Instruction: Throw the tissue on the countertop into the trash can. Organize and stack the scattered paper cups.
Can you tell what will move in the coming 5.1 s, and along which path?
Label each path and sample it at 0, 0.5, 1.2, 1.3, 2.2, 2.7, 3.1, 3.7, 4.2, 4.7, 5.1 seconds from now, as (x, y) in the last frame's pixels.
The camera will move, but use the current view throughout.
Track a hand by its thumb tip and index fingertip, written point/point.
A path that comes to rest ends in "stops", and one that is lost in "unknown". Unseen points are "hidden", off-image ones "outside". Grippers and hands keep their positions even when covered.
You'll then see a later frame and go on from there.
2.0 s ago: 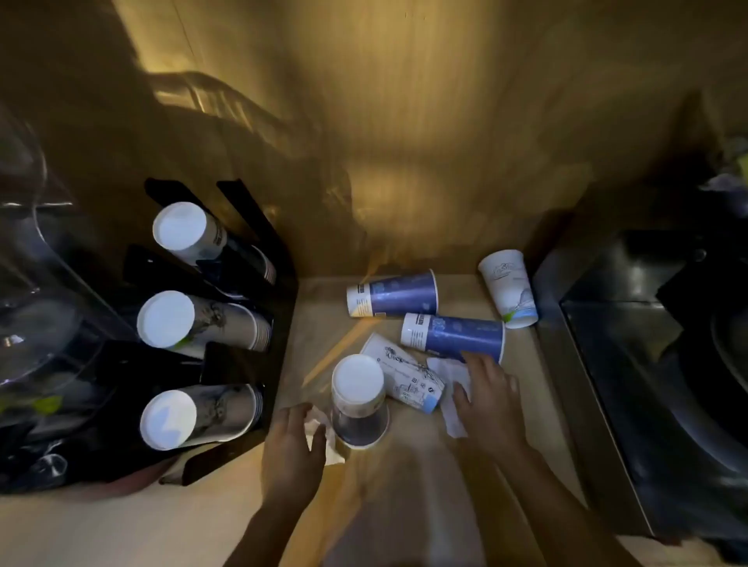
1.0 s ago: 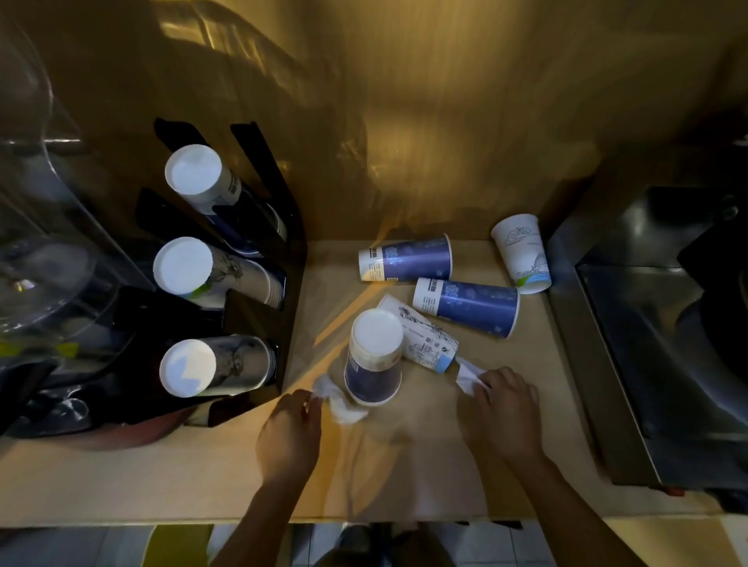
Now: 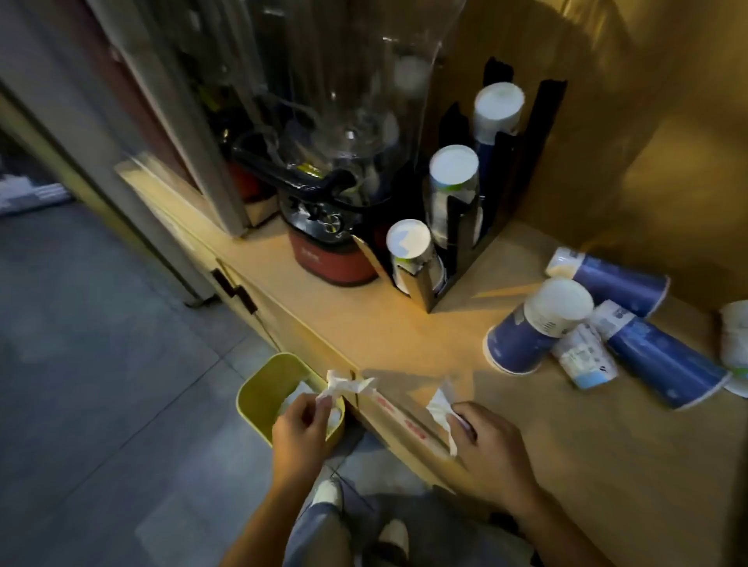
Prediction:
crumpled white tissue: (346, 385) (237, 399) (286, 410) (283, 413) hidden hidden hidden hidden hidden hidden hidden
folded white tissue: (444, 413) (291, 403) (309, 416) (308, 414) hidden hidden hidden hidden hidden hidden hidden
white printed paper cup: (583, 355) (583, 355) (583, 355) (583, 355) (583, 355) (583, 355) (583, 355) (583, 355) (579, 344) (577, 342) (598, 298)
left hand: (326, 395)/(330, 417) (229, 417)/(238, 422) (279, 420)/(278, 423) (284, 424)/(282, 427) (219, 293)/(216, 272) (338, 271)/(349, 250) (568, 301)/(566, 267) (661, 207)/(653, 192) (612, 292)/(626, 274) (574, 335)/(604, 324) (600, 319)/(621, 287)
right hand: (449, 417)/(449, 420) (295, 400)/(298, 402) (310, 414)/(309, 416) (310, 421)/(316, 415) (242, 297)/(255, 267) (367, 283)/(393, 254) (603, 315)/(636, 283) (696, 292)/(717, 275) (591, 349)/(621, 326) (575, 353)/(612, 330) (596, 295)/(623, 264)

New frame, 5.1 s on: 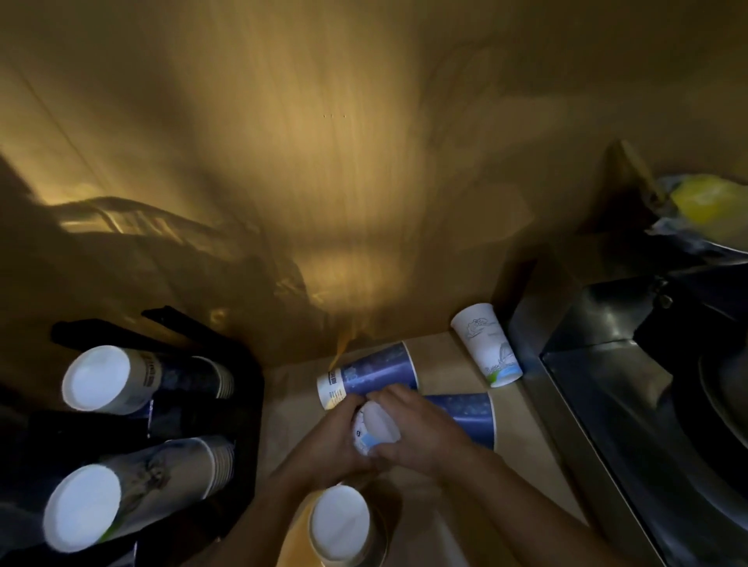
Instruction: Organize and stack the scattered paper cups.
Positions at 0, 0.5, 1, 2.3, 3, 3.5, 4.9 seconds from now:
white printed paper cup: (374, 429) (355, 424) (354, 423) (348, 428) hidden hidden hidden
white printed paper cup: (486, 344) (486, 344) (478, 337) (384, 339) (338, 437) (297, 418) (281, 423)
blue paper cup: (369, 374) (369, 374) (369, 374) (369, 374) (369, 374) (369, 374) (394, 351)
left hand: (388, 458)/(380, 408) (380, 435)/(352, 389) (376, 444)/(345, 396) (373, 439)/(344, 397) (312, 420)/(309, 407) (283, 417)/(278, 393) (366, 375)/(349, 331)
right hand: (367, 445)/(365, 390) (431, 341)/(433, 335) (468, 365)/(494, 330) (395, 343)/(397, 298) (325, 448)/(319, 404) (289, 425)/(280, 391) (414, 443)/(405, 395)

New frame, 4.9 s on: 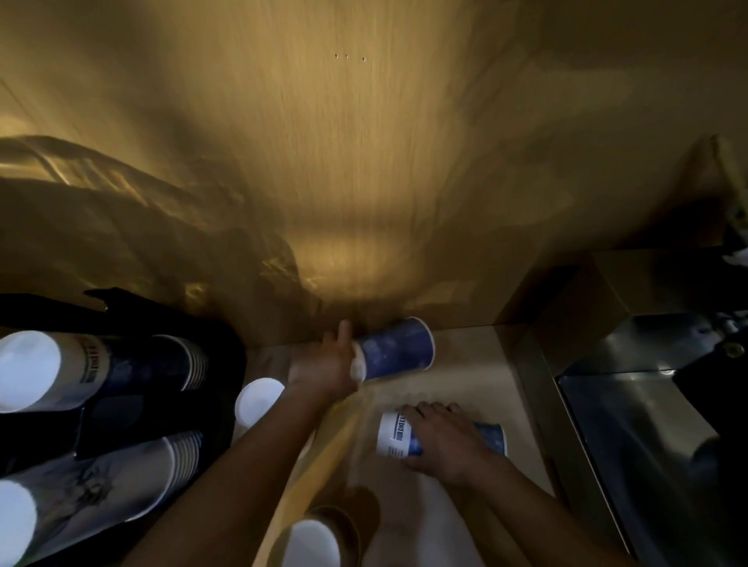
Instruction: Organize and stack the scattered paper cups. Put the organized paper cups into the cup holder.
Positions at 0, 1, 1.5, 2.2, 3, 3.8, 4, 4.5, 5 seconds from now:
blue paper cup: (392, 350) (374, 387) (369, 412) hidden hidden hidden hidden hidden hidden
blue paper cup: (442, 438) (483, 324) (372, 385) (386, 393) outside stops
nested pair of blue paper cups: (313, 545) (313, 545) (313, 545) (313, 545) (313, 545) (309, 566) outside outside outside
left hand: (357, 372)/(344, 321) (395, 391)/(372, 338) (339, 360)/(333, 345) (400, 355)/(396, 329) (299, 448)/(299, 448) (313, 559)/(319, 499) (333, 550)/(326, 481) (368, 514)/(318, 453) (386, 529)/(327, 449)
right hand: (401, 454)/(398, 399) (483, 310)/(533, 268) (388, 352)/(419, 298) (384, 384)/(400, 336) (399, 438)/(409, 424) (315, 553)/(333, 496) outside/(340, 483) (379, 484)/(382, 443) (370, 480)/(367, 504)

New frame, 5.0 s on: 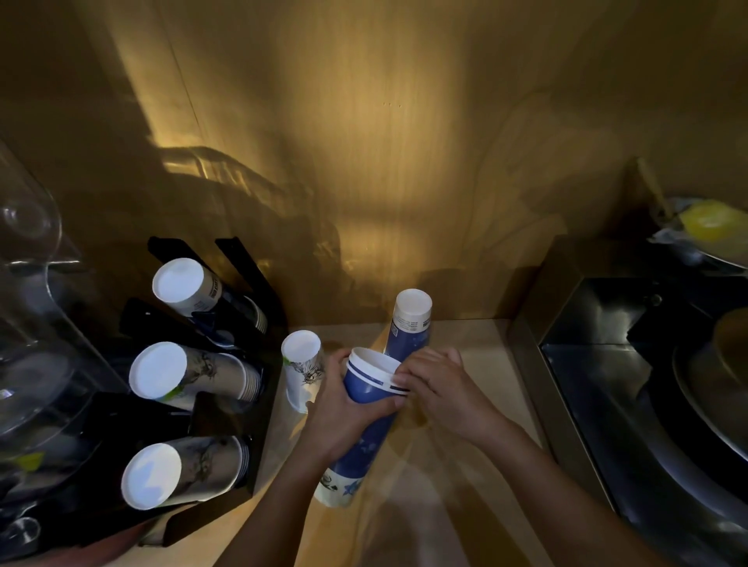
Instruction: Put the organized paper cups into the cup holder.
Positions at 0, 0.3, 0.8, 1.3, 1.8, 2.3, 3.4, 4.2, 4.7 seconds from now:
nested pair of blue paper cups: (360, 427) (358, 428) (374, 389) (365, 383) (283, 433) (269, 438) (358, 423) (337, 458) (343, 445)
white printed paper cup: (376, 364) (401, 338) (413, 344) (432, 335) (329, 309) (297, 369) stops
left hand: (404, 403)/(365, 352) (396, 406)/(356, 357) (407, 412)/(369, 348) (400, 411)/(350, 346) (322, 445)/(264, 401) (311, 452)/(254, 403) (391, 371)/(359, 346) (372, 407)/(328, 350) (317, 359)/(352, 378)
right hand: (394, 372)/(392, 384) (438, 311)/(433, 323) (442, 361)/(425, 285) (423, 369)/(427, 310) (310, 337)/(351, 258) (300, 368)/(317, 324) (375, 333)/(374, 348) (355, 380)/(354, 397) (368, 430)/(333, 369)

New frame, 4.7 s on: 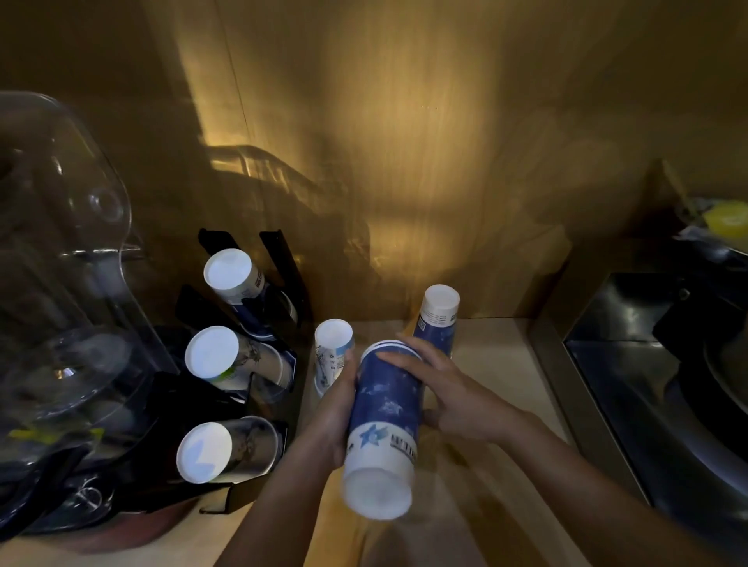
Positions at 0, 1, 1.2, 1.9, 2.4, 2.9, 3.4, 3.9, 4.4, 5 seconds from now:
nested pair of blue paper cups: (385, 427) (261, 200) (229, 188) (232, 271) (237, 277) stops
white printed paper cup: (333, 355) (333, 355) (333, 355) (333, 355) (333, 355) (337, 346) (334, 346) (355, 290) (285, 248) (185, 311)
left hand: (358, 345)/(390, 365) (179, 210)/(234, 236) (154, 186)/(207, 212) (224, 269)/(213, 250) (280, 264)/(267, 246) (362, 366)/(301, 333) (363, 359)/(325, 338) (381, 320)/(344, 288) (321, 290)/(267, 237) (217, 341)/(131, 278)
right hand: (407, 415)/(377, 353) (261, 273)/(275, 223) (219, 254)/(249, 209) (236, 286)/(252, 247) (292, 264)/(296, 248) (328, 364)/(339, 311) (322, 360)/(334, 322) (340, 310)/(355, 258) (265, 284)/(289, 184) (172, 340)/(176, 250)

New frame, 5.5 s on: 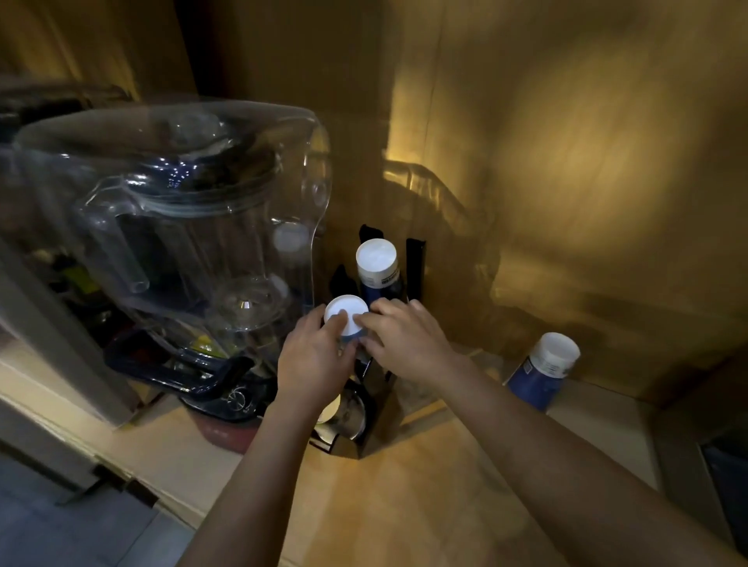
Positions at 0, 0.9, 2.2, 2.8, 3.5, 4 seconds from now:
blue paper cup: (543, 372) (551, 369) (520, 270) (419, 178) (386, 229) (377, 252)
white printed paper cup: (346, 323) (358, 332) stops
left hand: (354, 337)/(340, 309) (547, 380)/(516, 301) (537, 293)/(502, 240) (431, 213)/(392, 155) (394, 262)/(371, 197) (384, 272)/(375, 264)
right hand: (361, 330)/(354, 308) (540, 330)/(573, 293) (506, 284)/(527, 223) (396, 210)/(427, 129) (372, 253)/(396, 193) (390, 262)/(392, 246)

